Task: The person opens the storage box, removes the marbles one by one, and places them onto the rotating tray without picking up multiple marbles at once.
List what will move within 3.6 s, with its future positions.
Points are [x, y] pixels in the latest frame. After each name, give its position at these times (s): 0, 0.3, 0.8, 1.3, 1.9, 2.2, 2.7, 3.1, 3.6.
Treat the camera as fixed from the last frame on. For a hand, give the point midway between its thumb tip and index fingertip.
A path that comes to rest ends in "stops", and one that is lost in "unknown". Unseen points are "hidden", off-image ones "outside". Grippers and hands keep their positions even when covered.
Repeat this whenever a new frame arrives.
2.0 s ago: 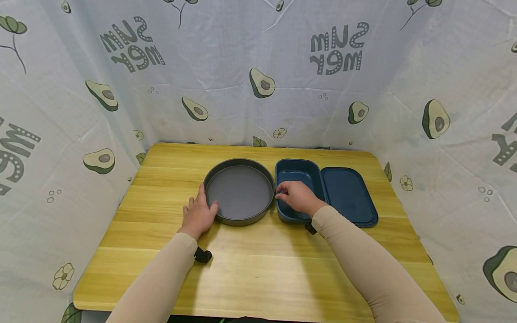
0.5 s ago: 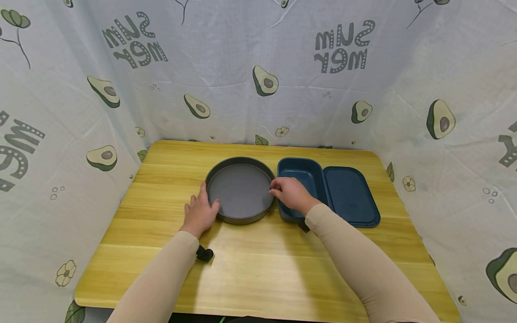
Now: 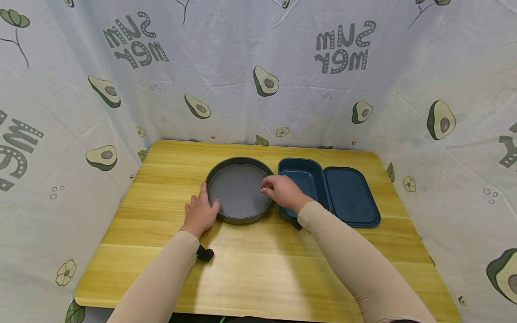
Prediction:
dark glass marble: [262, 188] [257, 188] [253, 189] [253, 188] [251, 190] [252, 190] [254, 190] [223, 211] [223, 211]
right hand: [270, 192] [265, 191] [262, 192] [261, 192] [260, 193] [260, 193] [261, 193] [260, 190] [289, 178]

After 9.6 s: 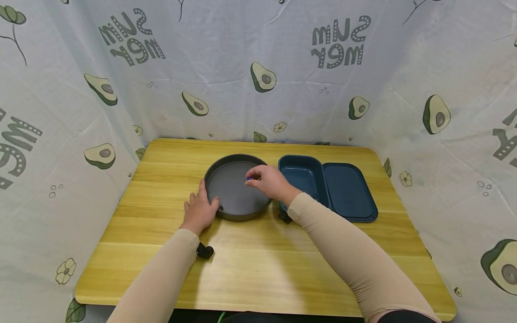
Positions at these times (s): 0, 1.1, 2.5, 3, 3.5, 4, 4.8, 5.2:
dark blue marble: [249, 179] [246, 179] [241, 207] [241, 207] [241, 207] [241, 207] hidden hidden
right hand: [254, 183] [251, 183] [257, 179] [313, 194] [309, 208] [296, 209] [296, 209] [296, 201]

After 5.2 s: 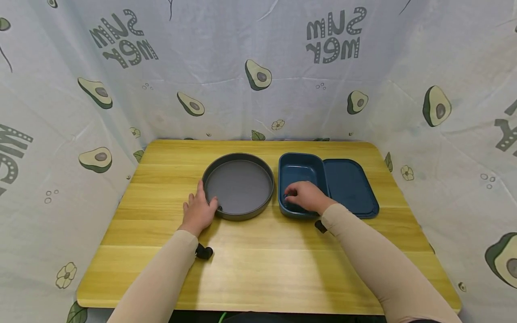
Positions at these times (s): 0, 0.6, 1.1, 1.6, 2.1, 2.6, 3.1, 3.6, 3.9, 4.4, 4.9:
light blue marble: [286, 197] [283, 186] [275, 183] [264, 177] [252, 176] [247, 177] [245, 177] [207, 204] stops
right hand: [295, 199] [291, 188] [284, 184] [273, 180] [261, 178] [255, 181] [253, 180] [254, 180] [269, 183] [299, 210] [300, 217]

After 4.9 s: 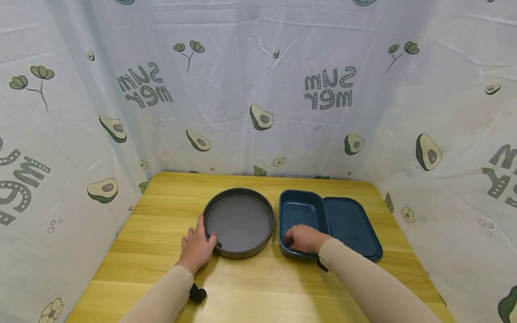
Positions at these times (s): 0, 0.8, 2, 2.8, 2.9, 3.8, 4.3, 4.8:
clear greenish marble: hidden hidden [289, 219] [285, 207] [285, 207] [270, 203] [260, 202] [252, 205]
right hand: [299, 252] [300, 250] [298, 223] [295, 210] [294, 209] [278, 206] [269, 206] [260, 208]

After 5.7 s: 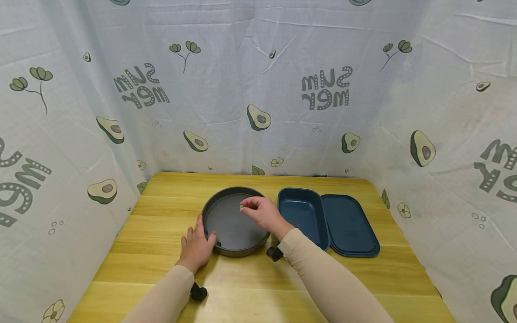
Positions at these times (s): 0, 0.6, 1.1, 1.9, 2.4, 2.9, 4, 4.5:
clear greenish marble: [242, 206] [218, 231] [218, 231] hidden hidden hidden hidden hidden
clear glass marble: hidden hidden hidden hidden hidden hidden [285, 223] [286, 209]
right hand: [249, 210] [248, 209] [275, 210] [296, 246] [294, 246] [293, 247] [294, 226] [295, 212]

